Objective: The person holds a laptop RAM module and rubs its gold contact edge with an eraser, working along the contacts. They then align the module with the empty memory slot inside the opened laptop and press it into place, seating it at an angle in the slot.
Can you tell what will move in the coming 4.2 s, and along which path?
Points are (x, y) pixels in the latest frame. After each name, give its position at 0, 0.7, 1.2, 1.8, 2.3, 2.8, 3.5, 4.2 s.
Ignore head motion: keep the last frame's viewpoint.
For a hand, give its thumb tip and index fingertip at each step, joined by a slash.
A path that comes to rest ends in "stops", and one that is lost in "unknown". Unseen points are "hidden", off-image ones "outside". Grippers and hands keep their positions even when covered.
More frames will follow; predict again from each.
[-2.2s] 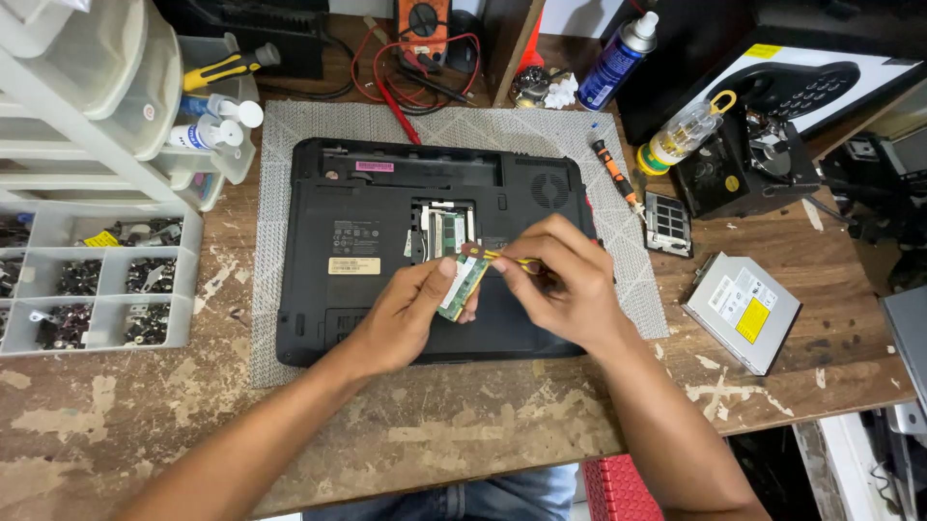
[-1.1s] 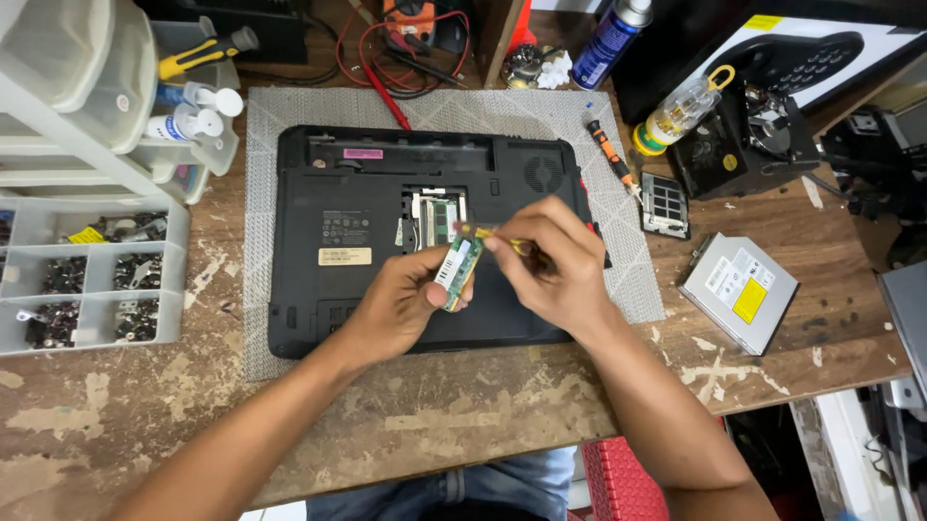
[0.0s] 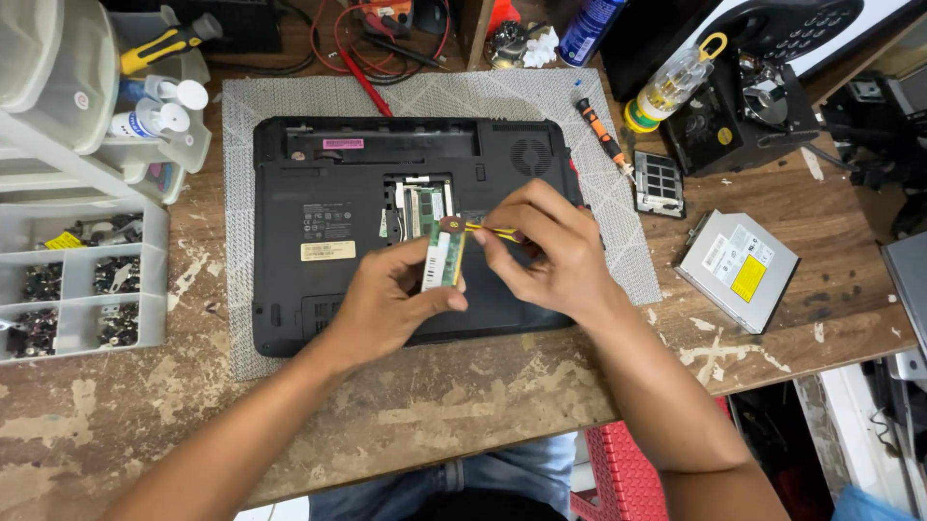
green RAM module with white label: (443, 258) (412, 242) (438, 239) (434, 235) (428, 237) (417, 236) stops
yellow cleaning tool with brown tip: (488, 230) (509, 216) (491, 228) (504, 231) (483, 238) (484, 237) (480, 235) (485, 226)
left hand: (462, 299)/(464, 258) (399, 219)/(439, 244) (432, 242)/(455, 239) (450, 245)/(451, 250) (438, 243)/(435, 238) (422, 237)/(420, 238) (417, 239)/(414, 242) (420, 237)/(413, 245)
right hand: (480, 226)/(485, 232) (497, 210)/(503, 214) (483, 219)/(486, 225) (489, 226)/(494, 231) (469, 234)/(480, 240) (471, 234)/(484, 242) (473, 229)/(491, 244) (478, 220)/(497, 241)

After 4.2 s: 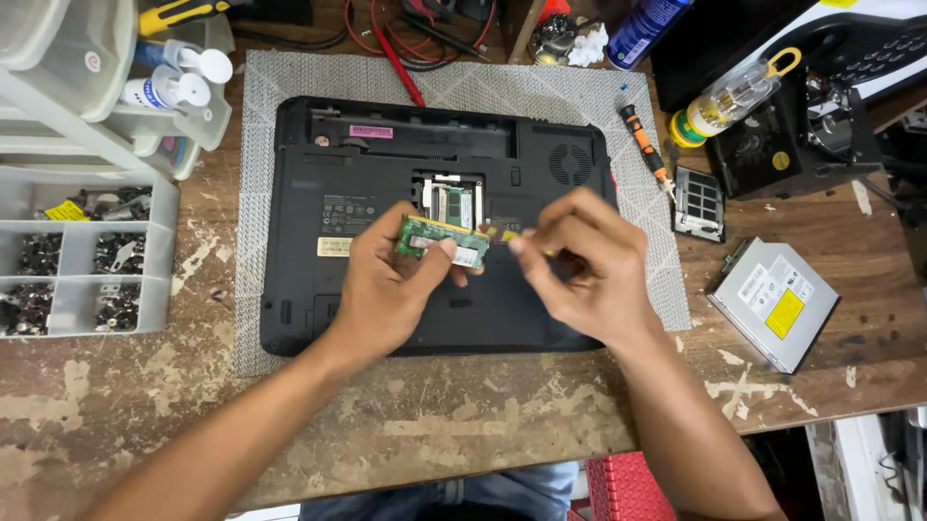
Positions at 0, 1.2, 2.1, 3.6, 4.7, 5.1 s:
green RAM module with white label: (443, 245) (447, 248) (466, 252) (473, 257) (468, 250) (461, 246)
yellow cleaning tool with brown tip: (521, 240) (536, 234) (513, 260) (531, 238) (532, 242) (521, 268)
left hand: (450, 245)/(440, 253) (457, 254)/(452, 258) (478, 270)/(472, 256) (490, 274)/(479, 266) (480, 272)/(471, 255) (471, 263)/(465, 251)
right hand: (514, 233)/(533, 258) (531, 225)/(551, 255) (503, 257)/(526, 279) (537, 232)/(539, 259) (529, 231)/(542, 254) (506, 257)/(528, 278)

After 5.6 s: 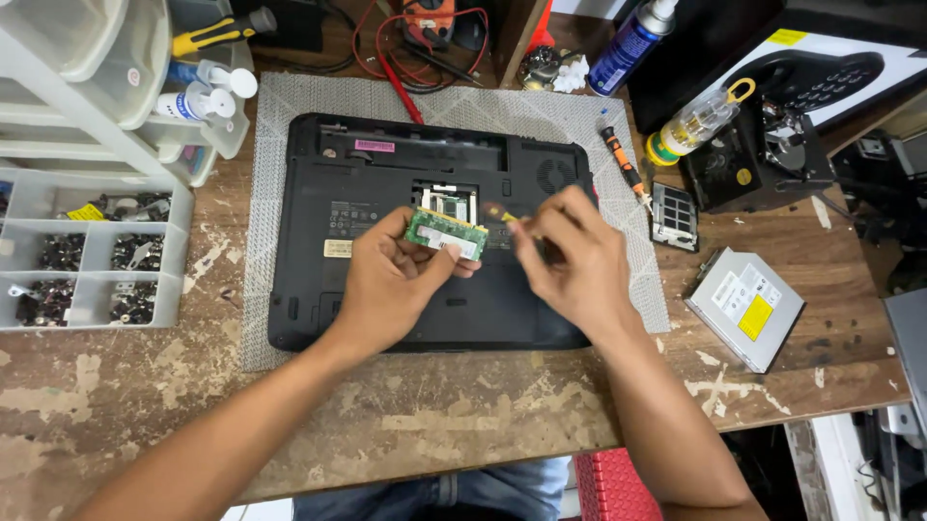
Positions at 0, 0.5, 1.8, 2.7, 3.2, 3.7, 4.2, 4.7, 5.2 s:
green RAM module with white label: (446, 236) (440, 232) (438, 231) (440, 229) (454, 236) (463, 253) (456, 261) (453, 257) (450, 252)
yellow cleaning tool with brown tip: (519, 224) (522, 236) (500, 261) (533, 239) (519, 258) (527, 240) (519, 257) (517, 269) (516, 263)
left hand: (452, 250)/(449, 235) (448, 246)/(449, 230) (444, 240)/(448, 217) (447, 239)/(451, 216) (454, 248)/(426, 259) (475, 270)/(452, 273) (478, 278)/(467, 253) (472, 270)/(475, 256) (463, 260)/(465, 272)
right hand: (518, 223)/(532, 245) (513, 230)/(534, 250) (498, 258)/(517, 274) (525, 234)/(537, 245) (505, 253)/(508, 253) (523, 235)/(517, 238) (504, 251)/(513, 260) (506, 265)/(517, 274) (500, 261)/(514, 270)

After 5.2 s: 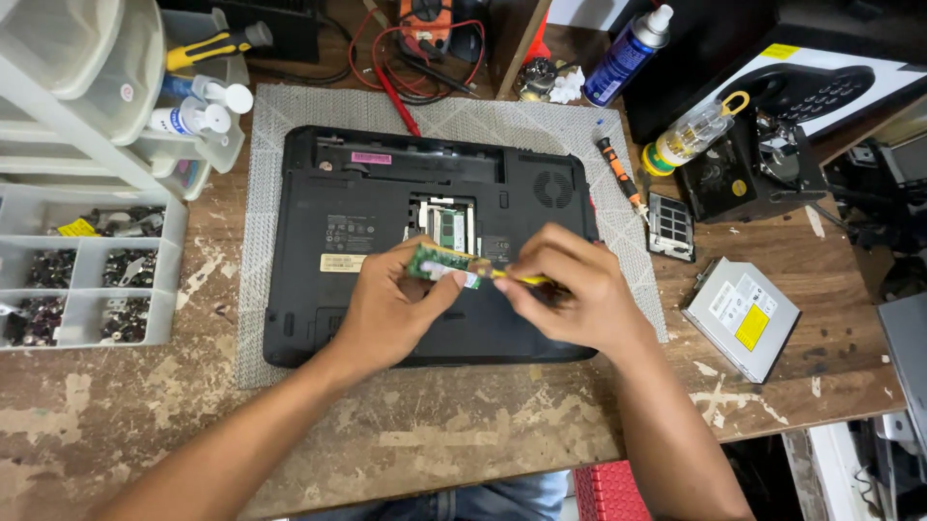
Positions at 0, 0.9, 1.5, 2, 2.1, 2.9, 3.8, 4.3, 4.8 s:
green RAM module with white label: (448, 266) (452, 260) (456, 261) (458, 269) (464, 270) (455, 267) (438, 249) (447, 252) (450, 247)
yellow cleaning tool with brown tip: (514, 278) (516, 266) (514, 258) (491, 274) (508, 247) (509, 266) (524, 243) (502, 268) (502, 263)
left hand: (461, 274)/(462, 287) (466, 264)/(454, 297) (466, 270)/(460, 300) (470, 283)/(468, 301) (473, 282)/(465, 304) (455, 269)/(463, 260) (439, 249)/(449, 239) (445, 251)/(457, 241) (458, 266)/(464, 234)
right hand: (498, 275)/(512, 284) (504, 264)/(511, 264) (501, 256)/(510, 265) (485, 268)/(493, 276) (504, 249)/(509, 259) (501, 262)/(507, 264) (520, 233)/(526, 251) (487, 260)/(501, 269) (494, 260)/(504, 266)

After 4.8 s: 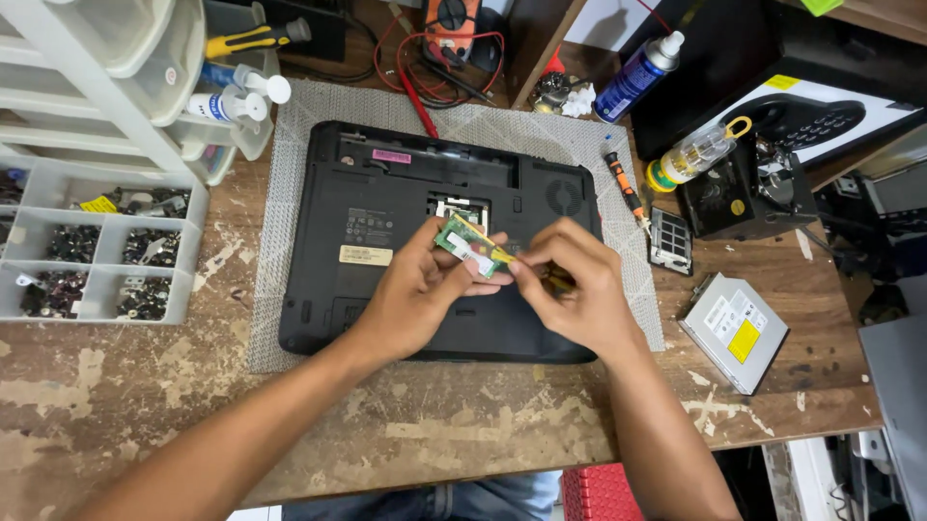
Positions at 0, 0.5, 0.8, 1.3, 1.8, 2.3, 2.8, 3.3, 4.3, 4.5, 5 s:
green RAM module with white label: (471, 246) (474, 258) (476, 260) (478, 271) (480, 278) (487, 261) (488, 267) (475, 268) (478, 280) (475, 268) (477, 267)
yellow cleaning tool with brown tip: (519, 265) (513, 267) (531, 246) (533, 257) (523, 265) (520, 263) (527, 260) (528, 261) (523, 261) (517, 266) (523, 252)
left hand: (478, 265)/(484, 235) (474, 259)/(491, 242) (478, 263)/(496, 247) (488, 276)/(501, 264) (486, 283)/(497, 269) (480, 271)/(500, 238) (481, 269)/(506, 240) (460, 249)/(496, 289) (481, 251)/(485, 312) (472, 247)/(485, 310) (468, 236)/(506, 293)
right hand: (510, 261)/(520, 268) (507, 263)/(511, 271) (528, 246)/(533, 254) (525, 253)/(533, 257) (516, 262)/(526, 266) (518, 260)/(524, 265) (525, 257)/(528, 263) (527, 258)/(532, 267) (521, 258)/(524, 268) (512, 265)/(515, 274) (526, 253)/(528, 263)

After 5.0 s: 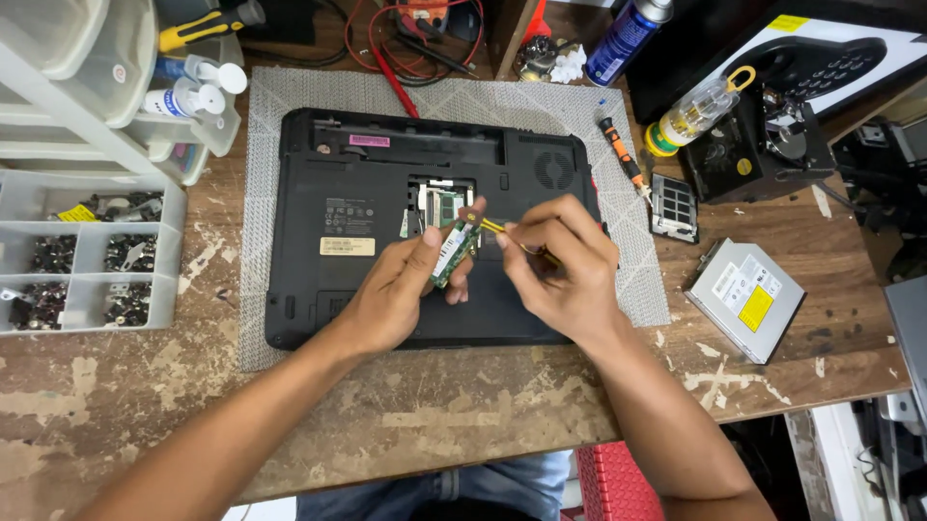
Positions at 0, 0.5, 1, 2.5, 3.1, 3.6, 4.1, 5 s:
green RAM module with white label: (455, 250) (462, 254) (466, 247) (455, 242) (463, 251) (463, 243) (443, 218) (437, 228)
yellow cleaning tool with brown tip: (504, 232) (508, 238) (493, 270) (501, 254) (513, 238) (530, 234) (498, 257) (504, 254)
left hand: (440, 219)/(489, 275) (465, 309)/(485, 193) (482, 297)/(482, 198) (454, 293)/(470, 191) (471, 308)/(478, 197) (488, 299)/(471, 189) (475, 278)/(429, 179) (441, 240)/(402, 202)
right hand: (507, 232)/(510, 243) (506, 232)/(509, 239) (486, 265)/(493, 272) (498, 254)/(507, 266) (516, 239)/(525, 257) (529, 228)/(530, 234) (490, 255)/(499, 256) (495, 254)/(510, 262)

